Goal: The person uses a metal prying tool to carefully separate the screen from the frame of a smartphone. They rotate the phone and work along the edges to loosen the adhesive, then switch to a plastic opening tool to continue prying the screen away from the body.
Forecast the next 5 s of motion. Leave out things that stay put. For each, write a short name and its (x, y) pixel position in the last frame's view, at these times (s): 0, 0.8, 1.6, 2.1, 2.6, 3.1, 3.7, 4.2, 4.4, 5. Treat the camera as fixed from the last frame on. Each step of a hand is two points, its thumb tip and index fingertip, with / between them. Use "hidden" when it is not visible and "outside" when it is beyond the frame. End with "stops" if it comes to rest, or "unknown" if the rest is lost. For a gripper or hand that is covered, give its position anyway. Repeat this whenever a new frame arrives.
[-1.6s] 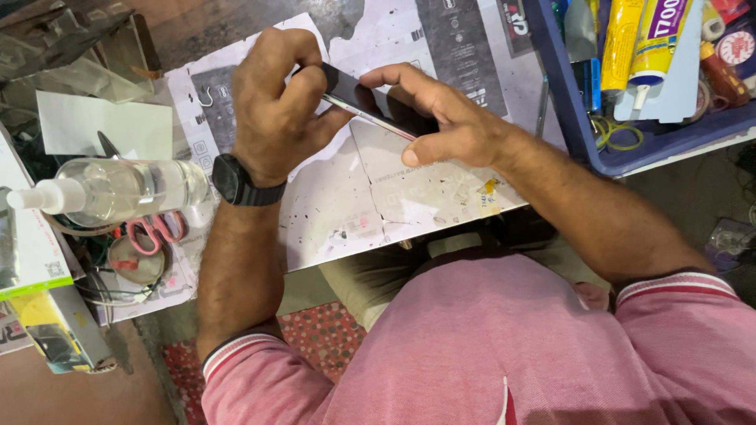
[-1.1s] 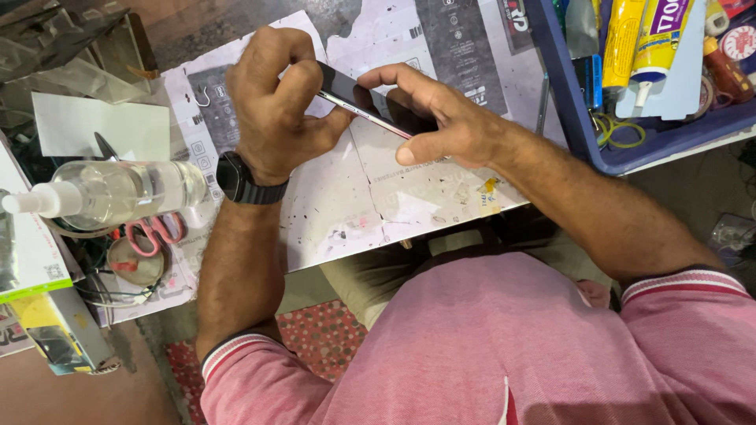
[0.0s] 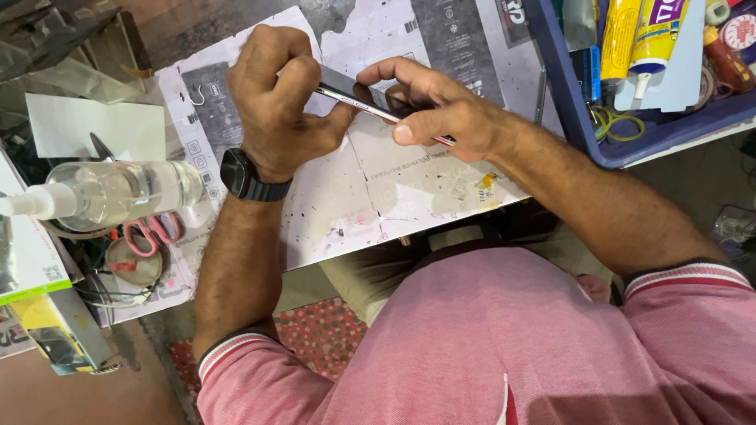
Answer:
smartphone with red-blue back: (369, 102) (371, 102) (380, 106) (377, 90) (360, 83) (396, 109) (394, 110) (399, 102) (394, 101) (392, 102)
left hand: (348, 86)/(308, 85) (356, 93)/(324, 78) (409, 112)/(373, 92) (413, 123)/(397, 101) (452, 151)/(424, 125) (456, 171)/(442, 166) (454, 160)/(454, 162) (446, 162)/(449, 167) (447, 162)/(450, 168) (454, 159)/(450, 171)
right hand: (403, 136)/(359, 86) (397, 135)/(360, 83) (401, 90)/(364, 81) (387, 79)/(367, 65) (396, 68)/(369, 70) (376, 88)/(406, 119) (358, 88)/(390, 118) (354, 91)/(382, 114) (355, 91)/(382, 113) (362, 82)/(379, 104)

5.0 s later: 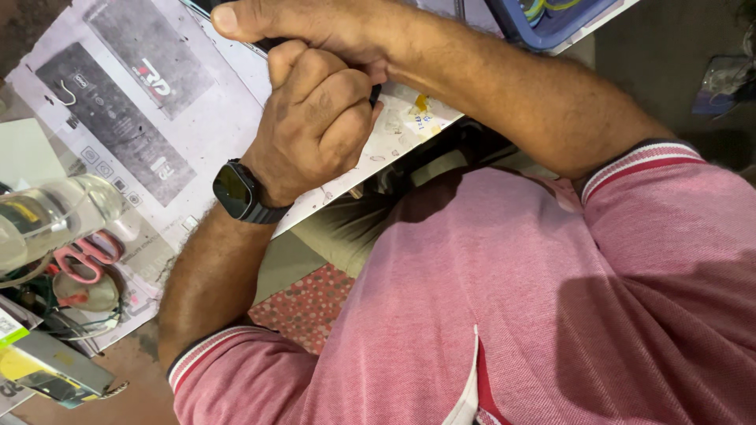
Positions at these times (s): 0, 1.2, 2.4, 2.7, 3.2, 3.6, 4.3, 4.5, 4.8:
smartphone with red-blue back: (272, 44) (254, 51) (246, 50) (251, 53) (282, 81) (286, 88) (228, 64) (222, 54) (215, 49)
left hand: (370, 95)/(365, 111) (200, 73)/(160, 30) (192, 61)/outside (205, 63)/(139, 35) (238, 83)/(183, 75) (264, 98)/(197, 85) (237, 79)/(166, 40) (209, 58)/(112, 17) (173, 41)/(91, 5)
right hand: (224, 28)/(270, 50) (268, 112)/outside (240, 102)/outside (250, 91)/outside (271, 103)/(210, 29) (288, 113)/(219, 51) (279, 107)/(222, 80) (291, 66)/(240, 85) (277, 58)/(216, 64)

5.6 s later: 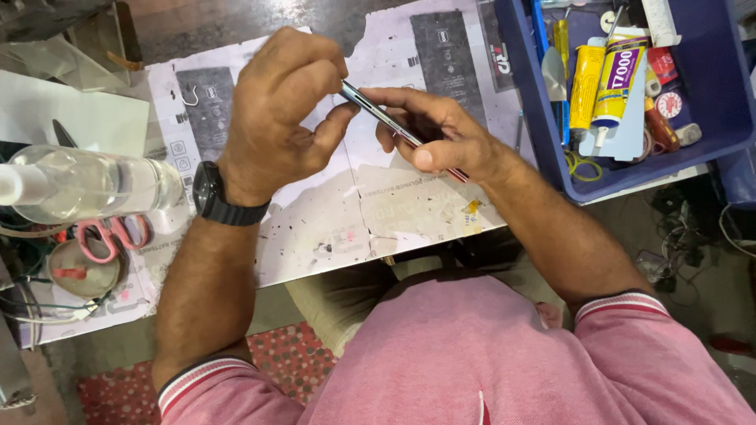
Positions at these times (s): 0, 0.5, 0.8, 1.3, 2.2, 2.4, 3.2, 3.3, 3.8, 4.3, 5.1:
smartphone with red-blue back: (396, 125) (391, 124) (390, 120) (386, 119) (381, 122) (377, 122) (371, 127) (371, 127) (372, 131) (373, 131) (384, 124)
left hand: (356, 101)/(335, 88) (351, 101)/(331, 86) (354, 103)/(335, 77) (358, 105)/(332, 82) (367, 118)/(344, 100) (369, 122)/(335, 95) (373, 128)/(319, 95) (374, 132)/(318, 98) (381, 136)/(321, 98) (382, 138)/(323, 97) (361, 122)/(340, 83)
right hand: (421, 162)/(364, 98) (413, 157)/(364, 93) (411, 149)/(366, 93) (405, 146)/(365, 90) (393, 154)/(363, 89) (395, 157)/(362, 92) (395, 160)/(356, 96) (393, 161)/(355, 99) (393, 156)/(354, 105) (393, 154)/(355, 106) (409, 137)/(366, 114)

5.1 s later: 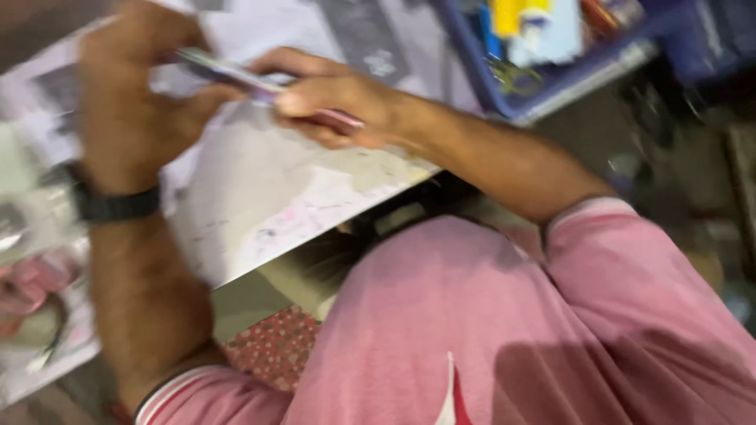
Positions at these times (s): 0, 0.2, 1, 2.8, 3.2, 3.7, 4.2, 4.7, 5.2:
smartphone with red-blue back: (266, 90) (255, 77) (237, 59) (260, 135) (268, 137) (278, 123) (285, 109) (310, 100) (307, 102)
green-handled screwdriver: hidden hidden hidden (440, 15) (440, 15) (440, 15) (410, 38) (369, 71) (363, 84)
T7000 glue tube: (534, 12) (534, 12) hidden hidden hidden hidden hidden outside outside
yellow glue tube: (506, 17) (506, 17) (506, 17) hidden hidden hidden hidden outside outside
pale blue phone-sized panel: (553, 38) (553, 38) (553, 38) hidden hidden hidden (542, 61) (551, 17) (551, 17)
blue plastic pry tool: hidden hidden hidden (420, 40) (448, 12) outside outside stops
left hand: (243, 94)/(188, 55) (218, 86)/(164, 45) (203, 86)/(155, 60) (220, 140)/(190, 124) (229, 141)/(201, 125) (249, 123)/(225, 104) (250, 122)/(226, 92) (278, 100)/(246, 95) (269, 94)/(224, 96)
right hand: (289, 100)/(247, 82) (285, 80)/(247, 76) unknown

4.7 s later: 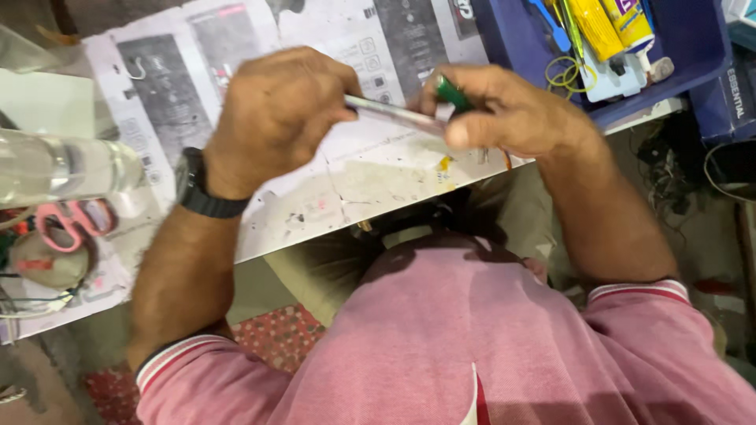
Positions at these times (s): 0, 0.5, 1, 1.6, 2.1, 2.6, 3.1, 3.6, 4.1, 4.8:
smartphone with red-blue back: (390, 113) (385, 115) (381, 112) (382, 111) (390, 118) (391, 118) (389, 129) (382, 125) (382, 129) (371, 125)
green-handled screwdriver: (451, 97) (441, 110) (443, 107) (447, 111) (441, 105) (440, 103) (448, 68) (430, 89) (429, 91) (409, 123)
left hand: (362, 108)/(339, 99) (355, 102)/(322, 96) (359, 99)/(329, 82) (362, 99)/(330, 86) (381, 107)/(351, 88) (383, 115)/(359, 93) (377, 130)/(352, 104) (380, 130)/(341, 104) stops
right hand: (446, 139)/(429, 110) (427, 169)/(389, 94) (425, 156)/(390, 102) (427, 157)/(393, 103) (422, 148)/(393, 102) (421, 139)/(400, 111) (424, 78)/(413, 79) (411, 87)/(414, 72) (408, 84)/(408, 68) (369, 113)/(380, 86)

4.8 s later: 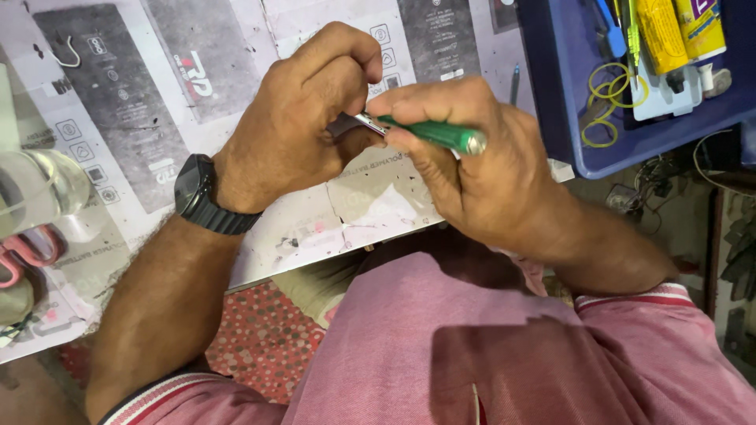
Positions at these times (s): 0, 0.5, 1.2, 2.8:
smartphone with red-blue back: (380, 130) (396, 134) (405, 133) (374, 167)
green-handled screwdriver: (431, 132) (456, 90) (463, 109) (532, 118)
left hand: (389, 135)/(342, 109) (394, 141)/(351, 105) (397, 140)/(358, 102) (355, 156)/(327, 138)
right hand: (389, 138)/(411, 105) (394, 104)/(400, 89) (414, 113)/(442, 93) outside

